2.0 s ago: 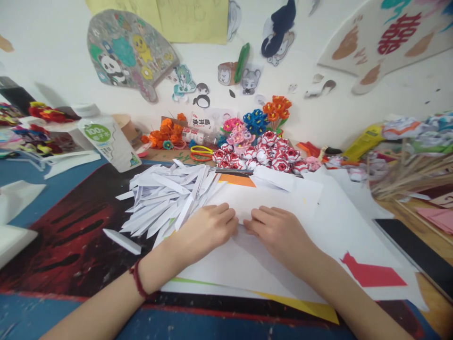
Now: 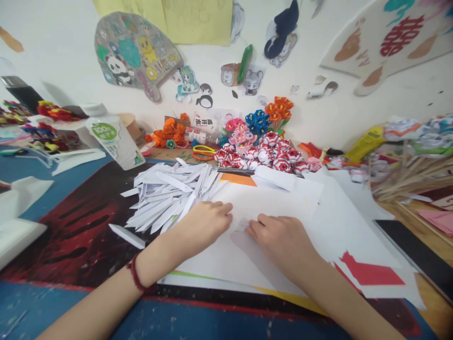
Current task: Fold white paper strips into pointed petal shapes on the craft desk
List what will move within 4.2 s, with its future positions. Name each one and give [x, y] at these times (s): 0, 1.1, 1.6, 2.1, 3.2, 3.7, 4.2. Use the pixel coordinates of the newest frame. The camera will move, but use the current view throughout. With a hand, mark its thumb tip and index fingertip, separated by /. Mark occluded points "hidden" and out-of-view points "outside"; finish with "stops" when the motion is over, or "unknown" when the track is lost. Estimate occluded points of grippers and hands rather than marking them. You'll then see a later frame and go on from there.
white paper strip: [240, 225] [244, 223] [244, 222] [243, 221] [246, 220] [246, 219] [246, 215]
left hand: [227, 223]/[221, 229] [236, 223]/[232, 222] [232, 227]/[226, 231] [237, 226]/[232, 231] [237, 220]/[228, 226] [236, 219]/[225, 222] [240, 220]/[232, 223]
right hand: [253, 228]/[259, 236] [254, 227]/[255, 229] [254, 224]/[258, 233] [250, 228]/[250, 233] [257, 219]/[259, 228] [261, 218]/[261, 224] [257, 216]/[255, 219]

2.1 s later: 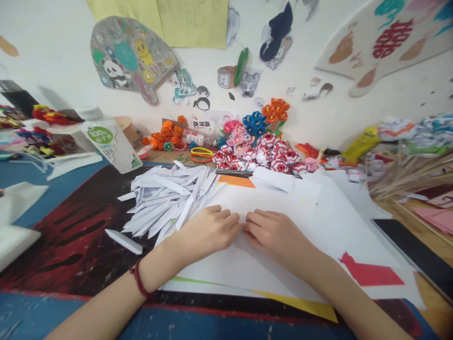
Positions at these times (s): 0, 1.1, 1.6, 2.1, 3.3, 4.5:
white paper strip: [241, 224] [244, 223] [244, 221] [244, 217] [251, 214] hidden
left hand: [235, 229]/[230, 234] [235, 223]/[227, 229] [234, 222]/[223, 225] [238, 222]/[230, 226] [237, 219]/[225, 229] [220, 200]/[214, 203]
right hand: [249, 230]/[249, 235] [256, 221]/[258, 230] [260, 220]/[260, 226] [256, 218]/[253, 221] [268, 212]/[268, 222] [292, 185]/[285, 185]

